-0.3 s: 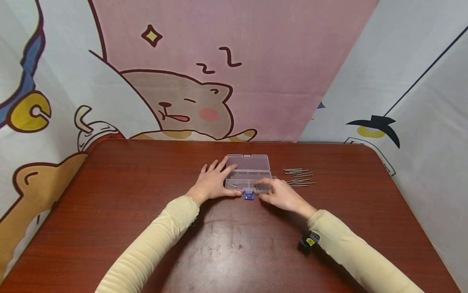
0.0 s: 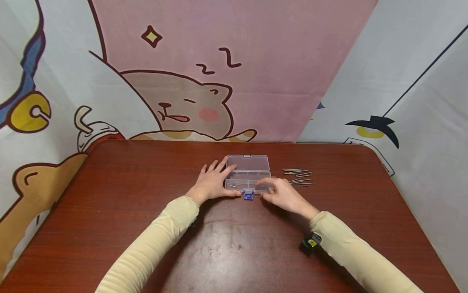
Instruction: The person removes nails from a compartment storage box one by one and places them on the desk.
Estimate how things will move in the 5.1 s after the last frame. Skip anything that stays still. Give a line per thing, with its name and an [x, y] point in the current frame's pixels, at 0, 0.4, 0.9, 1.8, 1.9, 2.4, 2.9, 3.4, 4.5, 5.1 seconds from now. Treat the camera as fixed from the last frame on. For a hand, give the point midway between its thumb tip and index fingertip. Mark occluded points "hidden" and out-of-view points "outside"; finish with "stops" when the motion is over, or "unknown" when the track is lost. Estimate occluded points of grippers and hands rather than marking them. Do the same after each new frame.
small silver nail: [258, 190] [258, 190] [259, 191] [279, 187] [282, 186] [290, 189] [288, 190] hidden [288, 190] [288, 190]
right hand: [263, 191] [263, 191] [264, 191] [289, 186] [293, 186] [300, 191] [297, 192] [287, 193] [245, 188] [240, 192]

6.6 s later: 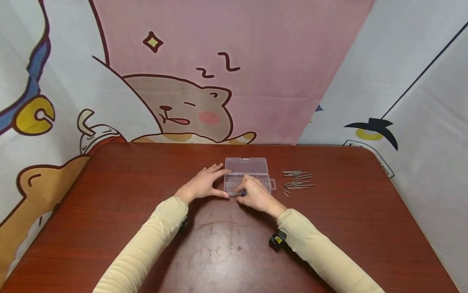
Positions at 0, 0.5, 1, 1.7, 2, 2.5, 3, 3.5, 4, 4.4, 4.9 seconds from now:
small silver nail: [234, 190] [235, 190] [236, 190] [234, 191] [233, 191] [234, 191] [242, 189] [261, 183] [275, 182] [280, 188] [283, 190]
right hand: [240, 196] [240, 197] [239, 197] [239, 197] [237, 196] [238, 194] [249, 191] [267, 185] [280, 184] [286, 188] [288, 189]

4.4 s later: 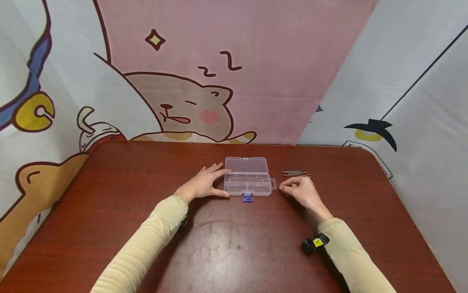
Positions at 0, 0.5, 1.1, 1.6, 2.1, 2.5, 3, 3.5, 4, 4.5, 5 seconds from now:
right hand: [286, 187] [288, 189] [283, 187] [264, 189] [251, 188] [240, 190] [232, 190] [232, 194] [235, 194] stops

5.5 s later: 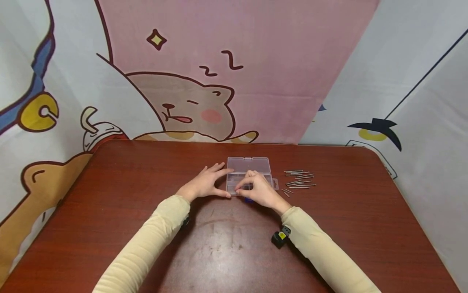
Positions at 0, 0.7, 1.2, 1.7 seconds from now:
small silver nail: [235, 191] [243, 189] [257, 187] hidden
right hand: [240, 192] [249, 188] [265, 186] unknown

